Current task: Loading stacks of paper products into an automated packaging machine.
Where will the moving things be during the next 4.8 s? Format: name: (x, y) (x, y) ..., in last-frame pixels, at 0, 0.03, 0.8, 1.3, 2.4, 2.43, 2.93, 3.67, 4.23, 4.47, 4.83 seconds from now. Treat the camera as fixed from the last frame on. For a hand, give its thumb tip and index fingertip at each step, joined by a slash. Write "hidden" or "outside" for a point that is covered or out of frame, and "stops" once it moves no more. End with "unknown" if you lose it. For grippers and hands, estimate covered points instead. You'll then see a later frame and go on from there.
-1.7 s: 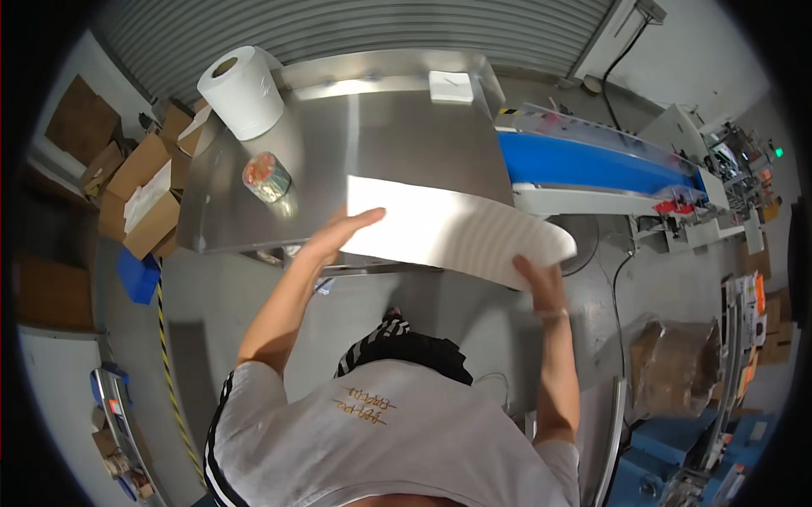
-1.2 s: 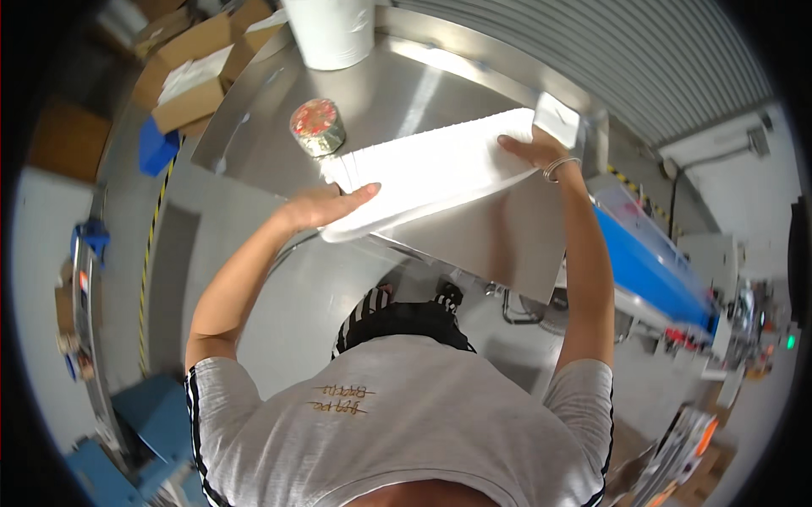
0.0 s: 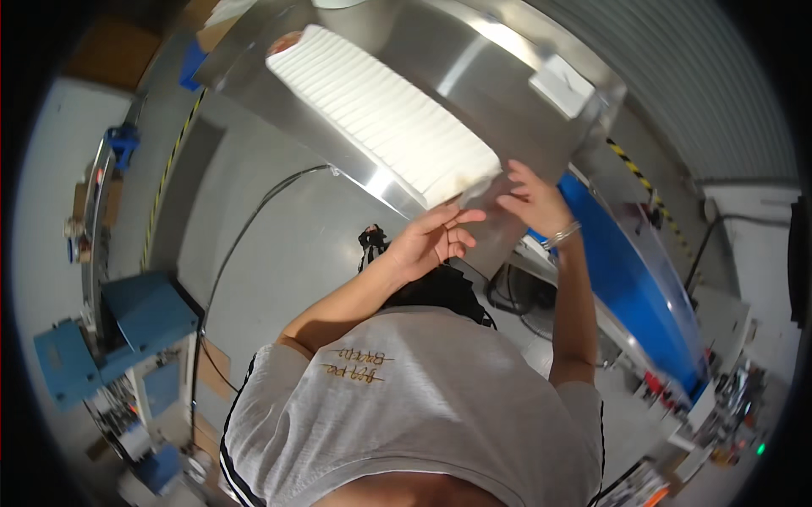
long row of white napkins: (383, 117) (383, 117) (397, 116) (396, 114) (392, 111) (393, 111) (378, 104) (379, 99) (380, 106) (381, 104) (378, 99)
small white napkin stack: hidden hidden hidden (498, 194) (656, 322) (656, 322) (656, 322) (656, 322) hidden hidden hidden
small white napkin stack: hidden hidden hidden hidden (593, 232) (599, 238) (708, 373) stops
small white napkin stack: hidden hidden hidden hidden hidden hidden (514, 196) (685, 335) stops
small white napkin stack: hidden hidden hidden hidden hidden hidden hidden (579, 161) (562, 204) (606, 246) (710, 361)
left hand: (456, 213)/(471, 206) (463, 220)/(474, 209) (468, 191)/(485, 172) (472, 200)/(486, 180) (444, 177)/(459, 160) (446, 178)/(462, 162) (443, 175)/(455, 147) (436, 179)/(457, 169) (432, 157)/(442, 142) (430, 160)/(448, 143) (438, 169)/(454, 151)
right hand: (508, 193)/(516, 162) (499, 198)/(510, 164) (489, 196)/(498, 161) (495, 202)/(505, 179) (593, 230)/(604, 238) (600, 237)/(616, 245) (502, 189)/(505, 176) (471, 183)/(479, 150) (561, 207)/(561, 214) (611, 247)/(635, 258) (474, 181)/(485, 152)

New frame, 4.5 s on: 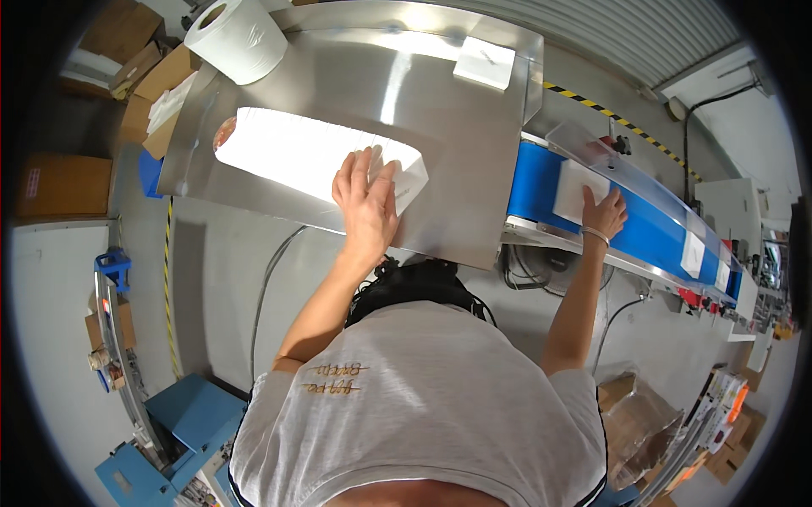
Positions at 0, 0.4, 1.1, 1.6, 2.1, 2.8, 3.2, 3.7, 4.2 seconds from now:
long row of white napkins: (321, 156) (317, 153) (306, 152) (310, 149) (304, 149) (293, 151) (297, 152) (299, 149) (295, 144)
small white napkin stack: (581, 193) (714, 271) (714, 271) (714, 271) (714, 271) (714, 271) hidden hidden hidden
small white napkin stack: hidden (443, 179) (716, 275) (716, 275) (716, 275) (716, 275) (716, 275) (716, 275) hidden
small white napkin stack: hidden hidden (368, 168) (516, 177) (673, 249) stops
small white napkin stack: hidden hidden hidden hidden (401, 170) (641, 227) stops
small white napkin stack: hidden hidden hidden hidden hidden (302, 171) (462, 180) (672, 250) (672, 250)
left hand: (384, 188)/(393, 166) (394, 194)/(401, 171) (379, 191)/(390, 174) (368, 185)/(373, 165) (374, 189)/(379, 165) (360, 185)/(369, 170) (342, 177)/(345, 156) (344, 181)/(354, 163) (354, 179)/(354, 167)
right hand: (592, 188)/(618, 188) (434, 188)/(432, 157) (503, 177)/(516, 153) (536, 169)/(538, 176) (415, 184)/(409, 152) (455, 174)/(458, 144) (502, 164)/(500, 164) (441, 164)/(444, 135) (392, 178)/(386, 158)

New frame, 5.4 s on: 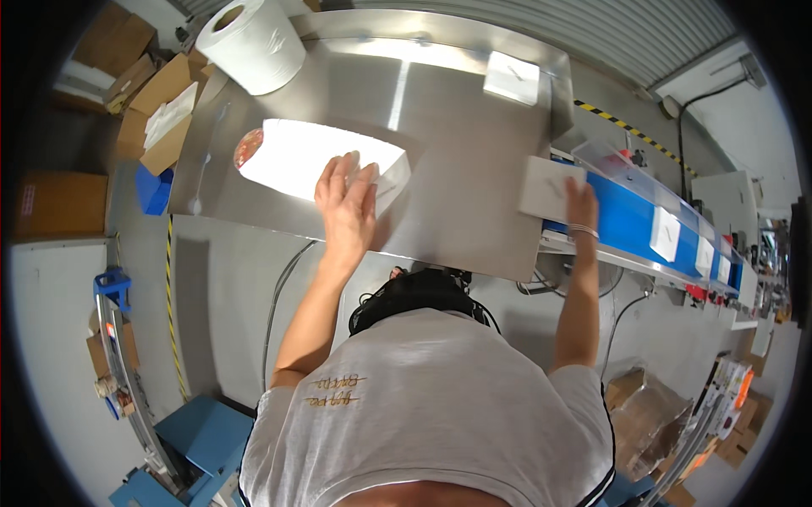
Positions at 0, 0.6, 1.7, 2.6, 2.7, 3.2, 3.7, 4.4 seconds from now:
long row of white napkins: (325, 162) (315, 162) (313, 163) (313, 161) (313, 162) (304, 161) stops
small white napkin stack: (552, 189) (711, 251) (711, 251) (711, 251) (711, 251) hidden hidden hidden
small white napkin stack: hidden (388, 204) (702, 243) (702, 243) (702, 243) (702, 243) (702, 243) hidden
small white napkin stack: hidden hidden hidden (593, 190) (647, 214) stops
small white napkin stack: hidden hidden hidden hidden hidden (443, 178) (601, 197) (601, 197)
small white napkin stack: hidden hidden hidden hidden hidden hidden (347, 173) (577, 184)
left hand: (369, 190)/(374, 170) (383, 194)/(380, 168) (357, 189)/(367, 171) (347, 185)/(353, 165) (349, 185)/(356, 169) (336, 182)/(339, 160) (343, 187)/(351, 172) (330, 180)/(336, 161)
right hand: (559, 190)/(572, 183) (417, 184)/(411, 158) (405, 175)/(402, 148) (569, 173)/(594, 164) (515, 166)/(531, 143) (466, 168)/(469, 168) (469, 174)/(475, 147) (571, 177)/(595, 171)

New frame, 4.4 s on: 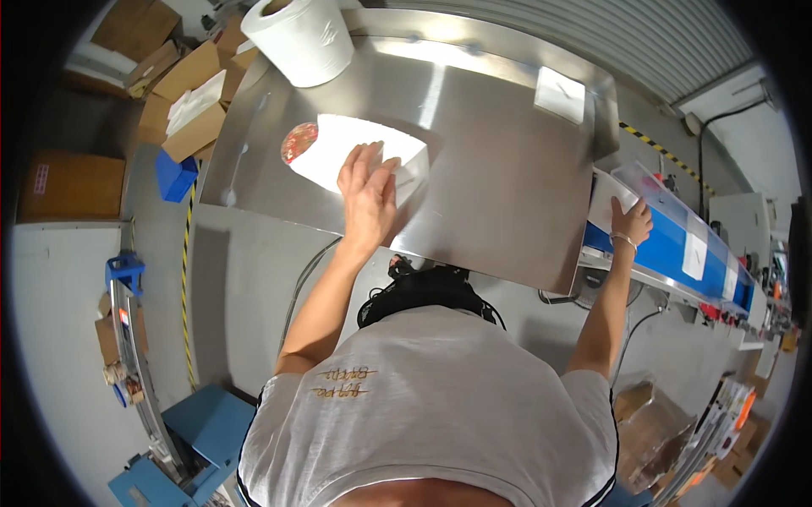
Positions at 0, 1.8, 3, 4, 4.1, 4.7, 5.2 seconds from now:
long row of white napkins: (359, 155) (348, 157) (348, 152) (343, 154) (343, 153) (334, 145) (343, 149)
small white napkin stack: (612, 203) (718, 264) hidden hidden hidden hidden hidden
small white napkin stack: hidden (589, 191) (735, 268) stops
small white napkin stack: hidden hidden (500, 175) (681, 233) stops
small white napkin stack: hidden hidden hidden (431, 168) (487, 182) (627, 208) (627, 208)
small white napkin stack: hidden hidden hidden hidden hidden (305, 96) (497, 157)
left hand: (387, 182)/(396, 163) (366, 170)/(374, 151) (352, 166)/(355, 145) (349, 162)/(347, 142) (340, 166)/(342, 146) (349, 168)/(356, 151) (333, 161)/(315, 138)
right hand: (607, 196)/(629, 191) (610, 200)/(620, 200) (514, 176)/(518, 167) (455, 163)/(458, 159) (512, 172)/(516, 179) (480, 163)/(485, 138) (460, 157)/(466, 150)

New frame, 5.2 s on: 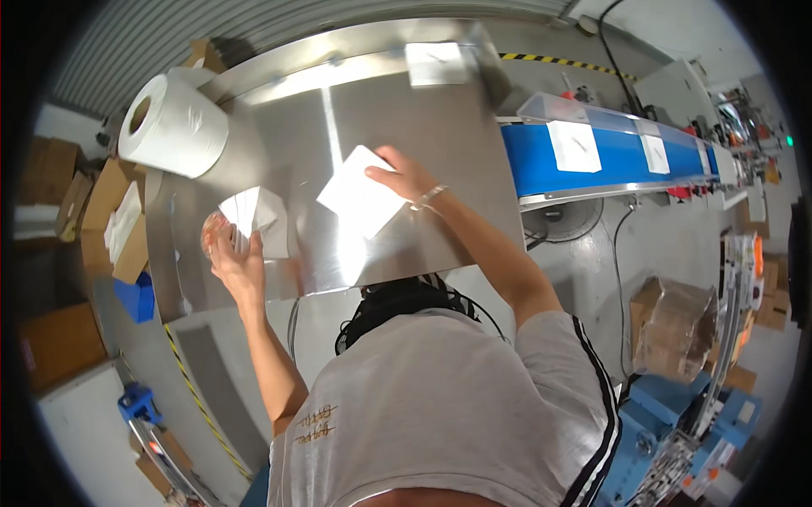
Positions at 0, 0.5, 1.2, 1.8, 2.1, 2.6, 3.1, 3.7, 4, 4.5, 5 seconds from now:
long row of white napkins: (255, 219) (407, 196) (390, 179) (393, 186) (377, 178) (391, 181) (463, 200) (573, 140) (573, 140) (573, 140) hidden
small white napkin stack: (364, 190) (558, 146) (702, 171) (702, 171) (702, 171) (702, 171) (702, 171) hidden hidden hidden hidden
small white napkin stack: hidden hidden (456, 192) (625, 158) (625, 158) (625, 158) (625, 158) (625, 158) (625, 158) hidden hidden
small white napkin stack: hidden hidden hidden hidden (453, 192) (532, 155) (689, 182) (689, 182) (689, 182) (689, 182) hidden
left hand: (253, 234)/(227, 221) (401, 220)/(397, 190) (405, 217)/(414, 195) (389, 212)/(391, 190) (386, 215)/(391, 194) (377, 208)/(381, 183) (448, 196)/(450, 175) (458, 211)/(454, 192) (453, 216)/(454, 202) (461, 213)/(467, 200) (521, 315)/(538, 297)
right hand: (367, 172)/(372, 161) (560, 139)/(580, 127) (435, 201)/(424, 175) (560, 140)/(577, 125) (441, 188)/(432, 155) (534, 140)/(538, 136) (494, 168)/(474, 163) (607, 165)/(613, 166) (552, 250)/(550, 253) (445, 367)/(444, 366) (432, 401)/(432, 400)

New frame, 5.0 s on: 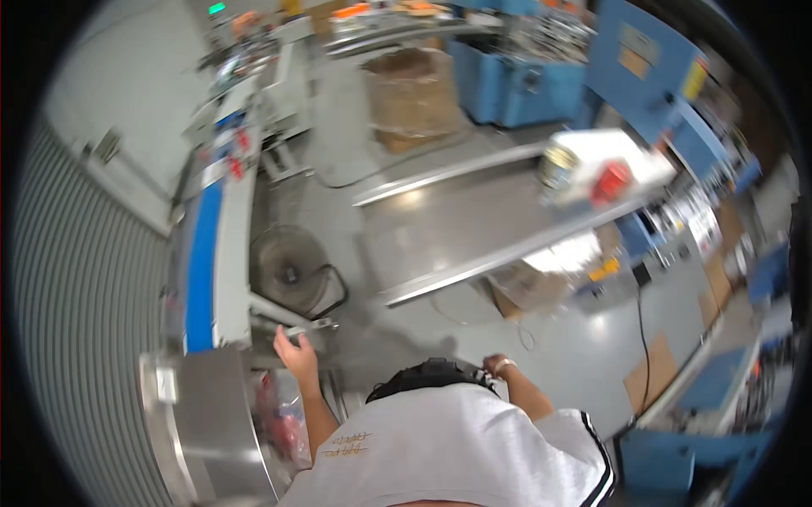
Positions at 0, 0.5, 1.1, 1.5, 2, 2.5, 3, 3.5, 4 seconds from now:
left hand: (300, 336)/(279, 327) (489, 243)/(489, 231) (527, 229)/(527, 223) (536, 236)/(532, 228) (537, 234)/(532, 221) (608, 185)/(609, 166) (608, 205)/(609, 186) (613, 195)/(605, 169) (603, 200)/(601, 169)
right hand: (486, 371)/(487, 369) (551, 383)/(549, 384) (530, 400)/(532, 398) (558, 328)/(556, 331) (577, 308)/(574, 309) (622, 198)/(626, 185) (623, 190)/(625, 177) (627, 202)/(624, 198) (608, 216)/(607, 211)

